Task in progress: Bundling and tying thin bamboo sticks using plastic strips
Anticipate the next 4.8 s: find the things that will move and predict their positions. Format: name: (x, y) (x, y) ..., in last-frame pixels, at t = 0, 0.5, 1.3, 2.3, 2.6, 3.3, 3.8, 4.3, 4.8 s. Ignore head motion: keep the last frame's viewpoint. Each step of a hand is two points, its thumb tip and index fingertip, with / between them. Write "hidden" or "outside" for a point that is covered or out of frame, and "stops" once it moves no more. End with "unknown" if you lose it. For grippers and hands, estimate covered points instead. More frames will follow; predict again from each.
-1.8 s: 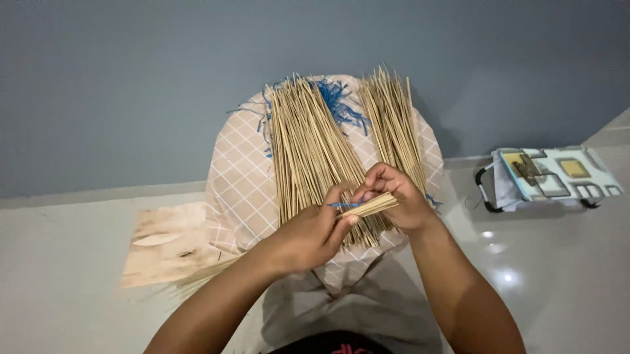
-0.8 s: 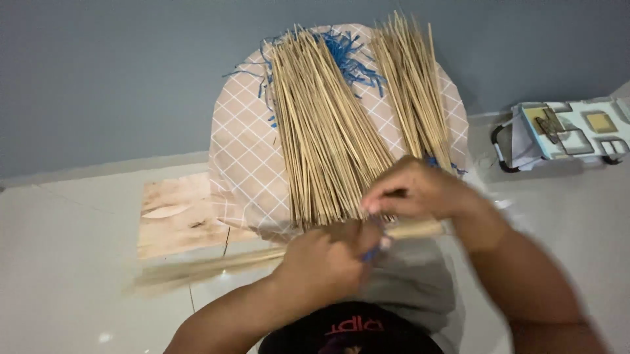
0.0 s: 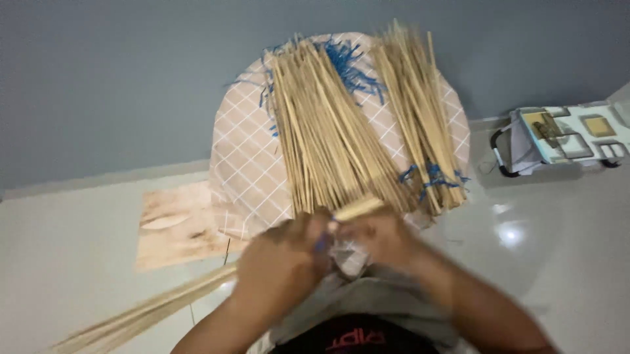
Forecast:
small bundle of bamboo sticks: (222, 276) (245, 229) (331, 141) (347, 148) (343, 165) (347, 167) (346, 167) (349, 169) (353, 169)
blue plastic strip: (323, 241) (358, 262) (409, 230) (367, 204) (368, 212) (366, 216) (365, 224) (360, 225) (368, 228)
left hand: (316, 232)/(321, 220) (336, 252)/(341, 237) (398, 242)/(414, 211) (353, 222)/(351, 217) (353, 225)/(353, 220) (359, 225)/(363, 218) (357, 223)/(355, 218) (354, 227)/(345, 228) (360, 227)/(364, 222)
right hand: (347, 236)/(342, 233) (354, 270)/(350, 270) (399, 241)/(395, 237) (396, 251)/(365, 235) (382, 239)/(367, 230) (366, 228)/(366, 223) (366, 232)/(365, 226) (368, 229)/(361, 222) (369, 226)/(364, 224)

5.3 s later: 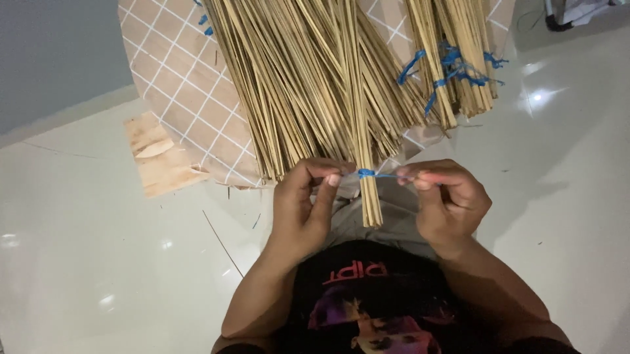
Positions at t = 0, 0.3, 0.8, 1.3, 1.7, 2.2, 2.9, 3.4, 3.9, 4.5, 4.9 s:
small bundle of bamboo sticks: (354, 96) (359, 81) (385, 98) outside outside outside outside outside outside stops
blue plastic strip: (366, 174) (374, 177) (405, 229) outside outside (457, 70) (443, 94) (424, 106) (460, 79) stops
stack of tied bamboo bundles: (448, 28) (448, 28) (448, 28) (448, 28) (448, 28) (448, 28) outside outside outside stops
untied bunch of bamboo sticks: hidden hidden hidden hidden hidden hidden hidden hidden hidden (224, 52) (191, 47)
left hand: (337, 174)/(341, 174) (359, 196)/(360, 191) (311, 203)/(318, 197) (222, 122)/(231, 125) (227, 119)/(234, 123) (226, 109)/(235, 115) (229, 100)/(238, 118) (230, 99)/(238, 119) (226, 98)/(232, 125) (251, 108)/(253, 110) (213, 102)/(229, 99)
right hand: (419, 176)/(414, 177) (392, 191)/(391, 163) (414, 257)/(394, 186) outside outside (465, 40)/outside (395, 35)/outside (382, 63)/outside (463, 1)/outside outside outside

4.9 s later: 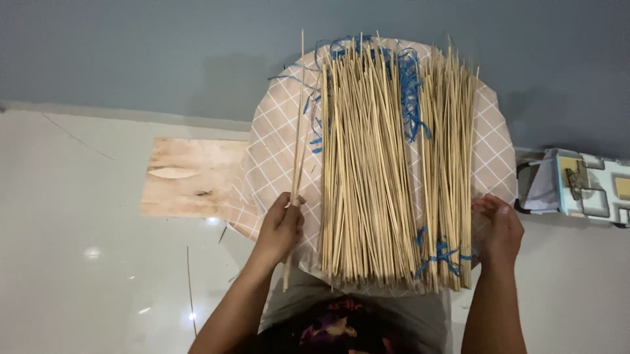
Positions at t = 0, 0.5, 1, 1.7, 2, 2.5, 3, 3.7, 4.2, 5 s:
untied bunch of bamboo sticks: (296, 162) (402, 179) (389, 156) (469, 179) (536, 273) (605, 216) (620, 230) outside (532, 205) (554, 240)
left hand: (296, 202)/(306, 203) (345, 253)/(350, 260) (358, 240)/(367, 246) (352, 250)/(369, 227) (382, 275)/(390, 242) (364, 205)/(338, 214) (339, 203)/(337, 204) (316, 185)/(324, 178) (401, 256)/(402, 254) (385, 258)/(398, 253)
right hand: (504, 208)/(488, 199) (477, 247)/(457, 235) (469, 237)/(445, 225) (410, 256)/(394, 227) (447, 253)/(426, 242) (546, 198)/(541, 200) (582, 212)/(560, 227) (600, 245)/(583, 264) (406, 238)/(398, 236) (442, 228)/(426, 240)

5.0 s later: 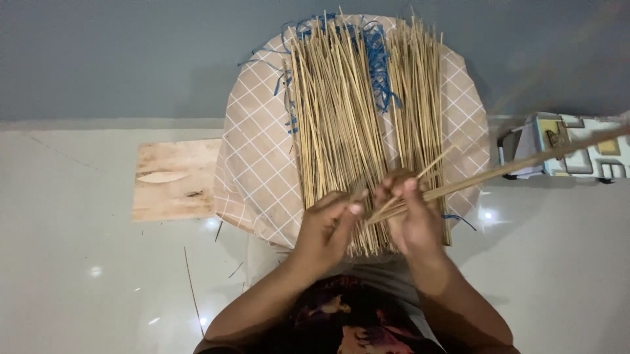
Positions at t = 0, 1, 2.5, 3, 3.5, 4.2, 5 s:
untied bunch of bamboo sticks: (512, 167) (575, 154) (478, 165) (597, 146) (569, 132) (431, 121) (496, 161)
left hand: (357, 205)/(369, 200) (344, 164)/(326, 179) (363, 194)/(374, 185) (337, 158)/(323, 170) (316, 161)/(316, 167) (367, 188)/(360, 181) (372, 221)/(377, 210)
right hand: (411, 174)/(397, 188) (512, 152)/(510, 152) (392, 221)/(387, 239) (559, 138)/(543, 146) (512, 146)/(510, 149) (368, 215)/(362, 217) (437, 183)/(419, 196)

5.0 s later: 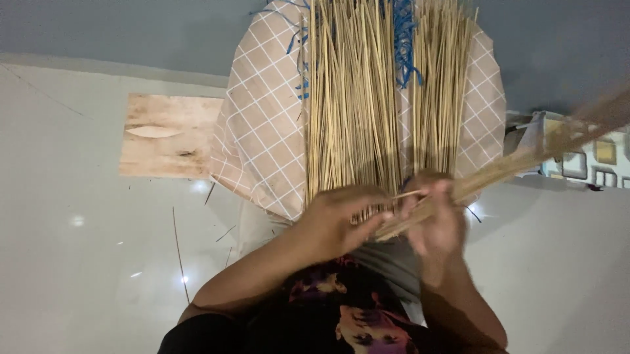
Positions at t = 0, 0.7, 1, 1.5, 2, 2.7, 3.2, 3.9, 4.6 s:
untied bunch of bamboo sticks: (517, 162) (582, 157) (584, 145) (525, 148) (594, 169) (572, 141) (587, 177) outside (563, 122)
left hand: (379, 209)/(387, 198) (310, 149)/(307, 146) (299, 141)/(297, 131) (378, 178)/(382, 157) (312, 152)/(305, 144) (311, 158)/(307, 151) (322, 164)/(325, 155) (323, 180)/(318, 163) (318, 150)/(309, 153)
right hand: (450, 177)/(428, 188) (534, 149)/(522, 157) (532, 147)/(514, 157) (436, 206)/(424, 189) (551, 162)/(544, 161) (522, 143)/(511, 153) (530, 174)/(528, 167) (586, 128)/(567, 131) (501, 136)/(493, 140)

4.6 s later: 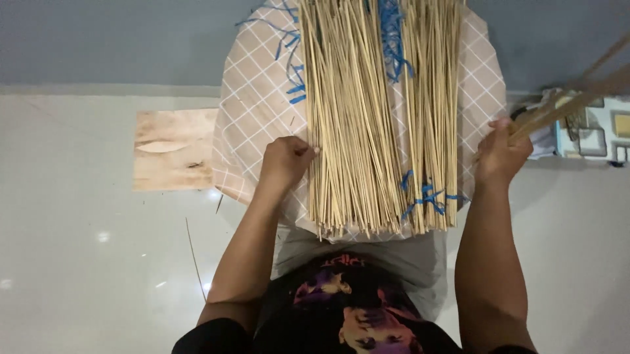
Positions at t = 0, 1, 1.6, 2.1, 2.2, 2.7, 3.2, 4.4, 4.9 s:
untied bunch of bamboo sticks: (571, 100) (568, 114) (569, 144) (602, 146) (596, 141) (553, 104) (558, 113) (573, 152) (514, 119)
left hand: (314, 152)/(307, 156) (289, 158)/(289, 163) (336, 180)/(338, 179) (300, 176)/(302, 172) (288, 164)/(284, 162) (276, 172)/(272, 173) (253, 175)/(248, 170) (310, 163)/(311, 157) (342, 164)/(340, 154)
right hand: (505, 120)/(497, 126) (513, 125)/(502, 132) (491, 160)/(485, 132) (595, 137)/(583, 143) (603, 134)/(589, 138) (496, 127)/(484, 134) (497, 128)/(485, 135) (483, 163)/(486, 154) (391, 143)/(382, 148)

